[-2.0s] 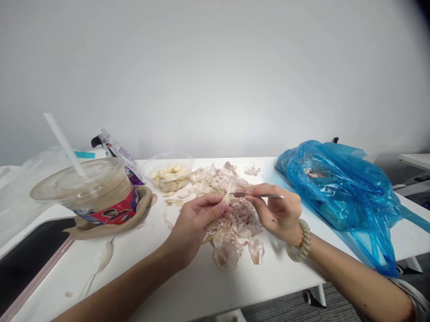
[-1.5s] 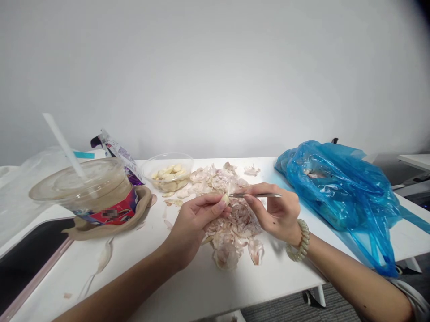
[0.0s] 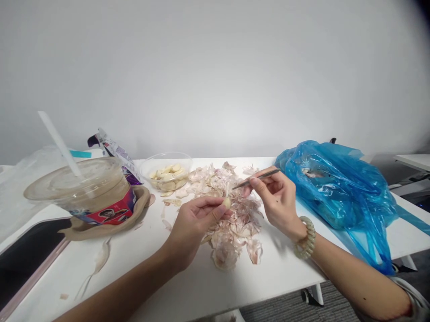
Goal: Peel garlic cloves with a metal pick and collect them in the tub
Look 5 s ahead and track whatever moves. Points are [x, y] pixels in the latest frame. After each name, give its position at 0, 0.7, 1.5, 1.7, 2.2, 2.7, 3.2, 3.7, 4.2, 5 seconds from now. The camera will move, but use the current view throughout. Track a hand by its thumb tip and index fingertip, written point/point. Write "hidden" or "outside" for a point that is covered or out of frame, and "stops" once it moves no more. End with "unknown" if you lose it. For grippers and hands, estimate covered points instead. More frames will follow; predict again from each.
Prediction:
metal tweezer-like pick: [256, 179] [253, 187] [254, 194] [253, 194] [252, 195] [252, 197] [252, 198] [251, 202] [250, 203] [250, 196]
right hand: [253, 179]/[254, 180] [245, 190]/[246, 187] [244, 198]/[245, 194] [243, 199]/[245, 195] [243, 200]/[244, 196] [243, 201]/[242, 197] [243, 203]/[243, 200] [242, 205]/[240, 203] [240, 206]/[238, 206] [242, 201]/[241, 196]

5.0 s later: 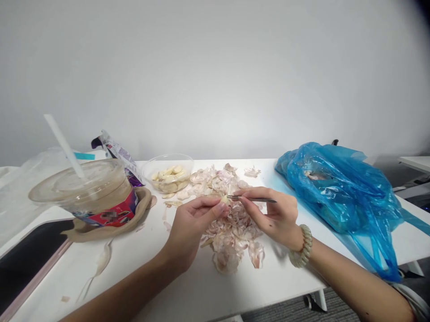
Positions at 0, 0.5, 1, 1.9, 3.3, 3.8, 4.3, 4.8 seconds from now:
metal tweezer-like pick: [252, 199] [249, 190] [249, 188] [251, 188] [251, 188] [250, 189] stops
right hand: [243, 204]/[243, 200] [243, 195]/[240, 191] [245, 188]/[245, 188] [246, 190]/[244, 190] [247, 189]/[246, 189] [247, 189]/[247, 190] [247, 190]/[246, 189] [247, 195]/[246, 191]

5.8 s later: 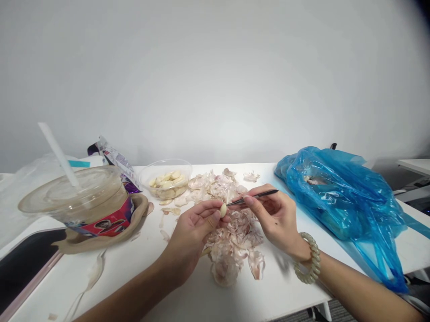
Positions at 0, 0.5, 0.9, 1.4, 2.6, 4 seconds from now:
metal tweezer-like pick: [252, 198] [251, 199] [249, 198] [251, 212] stops
left hand: [226, 212]/[224, 206] [224, 209]/[227, 203] [221, 207]/[226, 200] [220, 207]/[225, 202] stops
right hand: [246, 201]/[245, 199] [244, 203]/[242, 201] [243, 204]/[236, 195] [243, 217]/[235, 210] stops

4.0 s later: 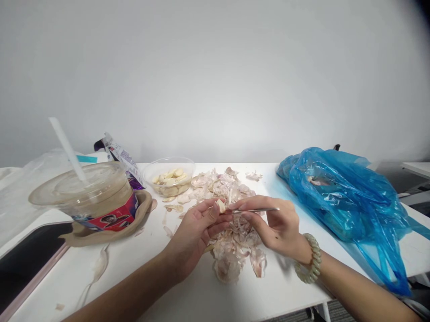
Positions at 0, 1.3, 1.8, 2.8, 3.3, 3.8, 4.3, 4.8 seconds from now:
garlic clove: [221, 206] [221, 206] [223, 207] [227, 211] [229, 215] [224, 211] [221, 212] [221, 213]
metal tweezer-like pick: [255, 210] [255, 215] [254, 218] [260, 210] [271, 204] [255, 213] [259, 218] [259, 216]
left hand: [221, 204]/[226, 204] [223, 205]/[226, 204] [224, 204]/[229, 204] [227, 209]/[231, 217] [230, 213]/[235, 220] [228, 209]/[230, 209] [227, 211]/[225, 211] [230, 215]/[222, 209]
right hand: [245, 215]/[240, 211] [243, 218]/[237, 214] [243, 220]/[236, 217] [257, 210]/[248, 210] [260, 205]/[257, 201] [247, 216]/[241, 212] [246, 222]/[243, 217] [248, 220]/[244, 218]

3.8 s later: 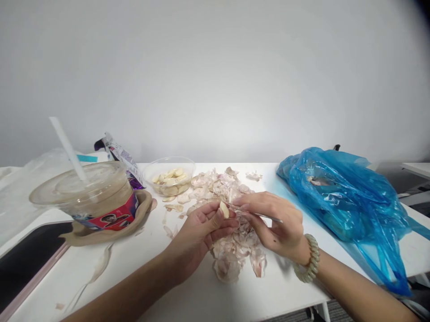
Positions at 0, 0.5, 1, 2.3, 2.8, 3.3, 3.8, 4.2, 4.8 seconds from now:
left hand: [229, 209]/[230, 209] [228, 211]/[225, 211] [230, 215]/[222, 209] [227, 208]/[230, 211] [226, 209]/[235, 213] [223, 207]/[229, 220] [222, 204]/[227, 218] stops
right hand: [247, 216]/[241, 212] [246, 221]/[243, 216] [248, 219]/[244, 218] [250, 217]/[245, 214] [251, 215]/[246, 213] [249, 213]/[245, 208] [247, 215]/[242, 212] [246, 218]/[241, 215] [249, 220]/[238, 222]

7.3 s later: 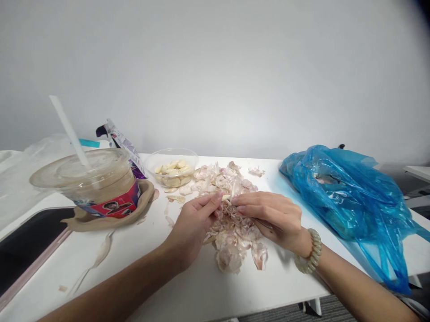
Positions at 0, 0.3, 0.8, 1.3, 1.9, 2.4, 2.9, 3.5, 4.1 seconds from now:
left hand: [224, 195]/[224, 209] [224, 194]/[227, 206] [224, 195]/[226, 208] [223, 194]/[225, 208] [223, 194]/[229, 202] [223, 193]/[228, 204] [223, 193]/[231, 202] [224, 196]/[233, 201] [229, 199]/[238, 204]

